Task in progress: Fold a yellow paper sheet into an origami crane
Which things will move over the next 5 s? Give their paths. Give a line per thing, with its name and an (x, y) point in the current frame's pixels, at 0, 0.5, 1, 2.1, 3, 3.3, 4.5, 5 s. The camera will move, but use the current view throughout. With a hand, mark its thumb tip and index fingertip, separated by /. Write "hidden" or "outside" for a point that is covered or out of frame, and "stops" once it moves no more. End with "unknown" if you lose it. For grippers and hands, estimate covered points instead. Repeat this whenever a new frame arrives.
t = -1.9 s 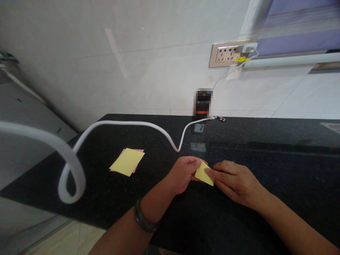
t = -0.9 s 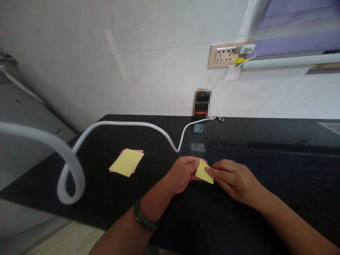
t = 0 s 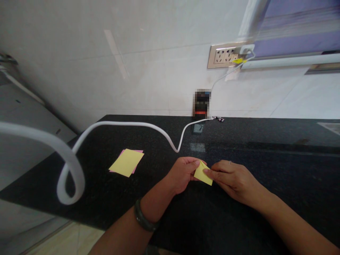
folded yellow origami paper: (203, 174) (203, 175) (202, 174) (203, 173) (203, 176) (203, 175) (204, 175) (210, 169)
left hand: (201, 162)/(207, 165) (205, 164)/(205, 167) (198, 155)/(206, 165) (202, 162)/(207, 165) (206, 164)/(208, 168) stops
right hand: (216, 179)/(203, 173) (214, 178)/(202, 174) (215, 179)/(202, 174) (216, 180)/(204, 171) (214, 180)/(206, 177) (214, 180)/(206, 178) (206, 171)/(210, 180) (215, 163)/(212, 169)

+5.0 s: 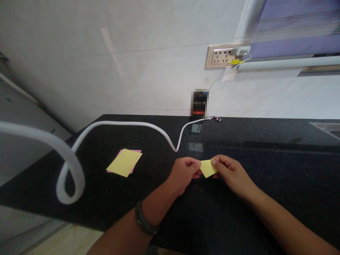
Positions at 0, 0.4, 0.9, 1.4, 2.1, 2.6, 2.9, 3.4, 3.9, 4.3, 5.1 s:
folded yellow origami paper: (208, 168) (206, 175) (212, 172) (203, 162) (206, 159) (207, 161) stops
left hand: (203, 163)/(203, 165) (206, 169)/(206, 171) (203, 164)/(205, 162) (199, 160)/(203, 161) (203, 164)/(208, 160) (207, 163)/(211, 172) (209, 167)/(211, 172) (208, 167)/(212, 173) (208, 166)/(212, 171) (208, 166)/(212, 172) (205, 165)/(208, 172)
right hand: (212, 162)/(210, 168) (210, 169)/(208, 175) (217, 165)/(217, 172) (216, 169)/(210, 161) (215, 164)/(211, 164) (212, 166)/(210, 166) (213, 165)/(210, 165) (213, 164)/(212, 166) (213, 164)/(213, 165) (212, 164)/(214, 162) (212, 163)/(217, 157)

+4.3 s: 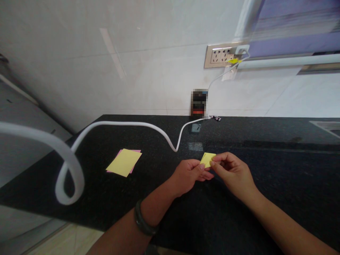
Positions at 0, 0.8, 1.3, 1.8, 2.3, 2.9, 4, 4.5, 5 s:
left hand: (207, 165)/(212, 171) (205, 164)/(208, 172) (203, 165)/(205, 170) (204, 166)/(207, 172) (208, 167)/(207, 174) (209, 169)/(209, 175) (208, 168)/(208, 172) (209, 168)/(208, 172) (211, 177)/(212, 172)
right hand: (212, 163)/(214, 161) (212, 162)/(217, 156) (212, 163)/(212, 159) (212, 162)/(212, 162) (211, 163)/(212, 164) (210, 164)/(213, 164) (208, 166)/(208, 169) (208, 165)/(208, 172) (212, 162)/(216, 169)

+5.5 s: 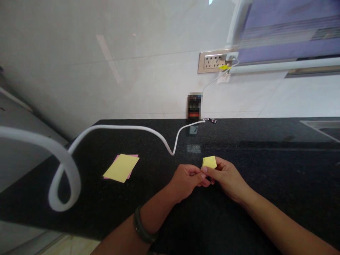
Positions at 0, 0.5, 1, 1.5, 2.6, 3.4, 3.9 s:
folded yellow origami paper: (209, 164) (210, 166) (205, 164) (202, 171) (203, 174) stops
left hand: (207, 174)/(209, 180) (212, 178)/(215, 182) (205, 170)/(206, 171) (201, 167)/(202, 169) (203, 171)/(199, 168) (201, 169)/(198, 166) (201, 170)/(199, 169)

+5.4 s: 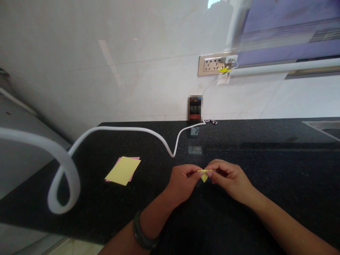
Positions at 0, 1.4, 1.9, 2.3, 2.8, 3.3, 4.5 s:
folded yellow origami paper: (205, 175) (205, 175) (204, 175) (205, 177) (202, 174) (201, 169) (203, 169)
left hand: (204, 172)/(207, 174) (205, 174)/(206, 175) (200, 168)/(205, 173) (201, 170)/(203, 175) (199, 167)/(200, 172) (202, 169)/(198, 161) (201, 167)/(201, 166)

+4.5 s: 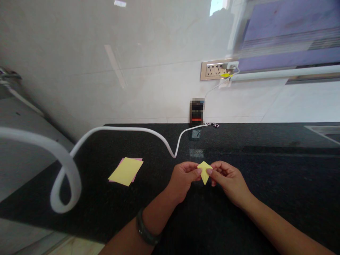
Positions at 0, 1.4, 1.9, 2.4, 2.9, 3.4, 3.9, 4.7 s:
folded yellow origami paper: (205, 171) (207, 177) (207, 175) (206, 175) (206, 178) (207, 179) (206, 176) (205, 176)
left hand: (202, 169)/(202, 168) (203, 172)/(203, 168) (206, 174)/(206, 173) (205, 174)/(206, 174) (204, 173)/(206, 176) (204, 173)/(206, 177) (203, 171)/(204, 174) (201, 169)/(202, 173)
right hand: (209, 170)/(209, 171) (211, 173)/(210, 172) (211, 176)/(207, 170) (209, 175)/(206, 177) (209, 176)/(207, 179) (208, 174)/(209, 180) (210, 170)/(211, 180) (209, 167)/(208, 181)

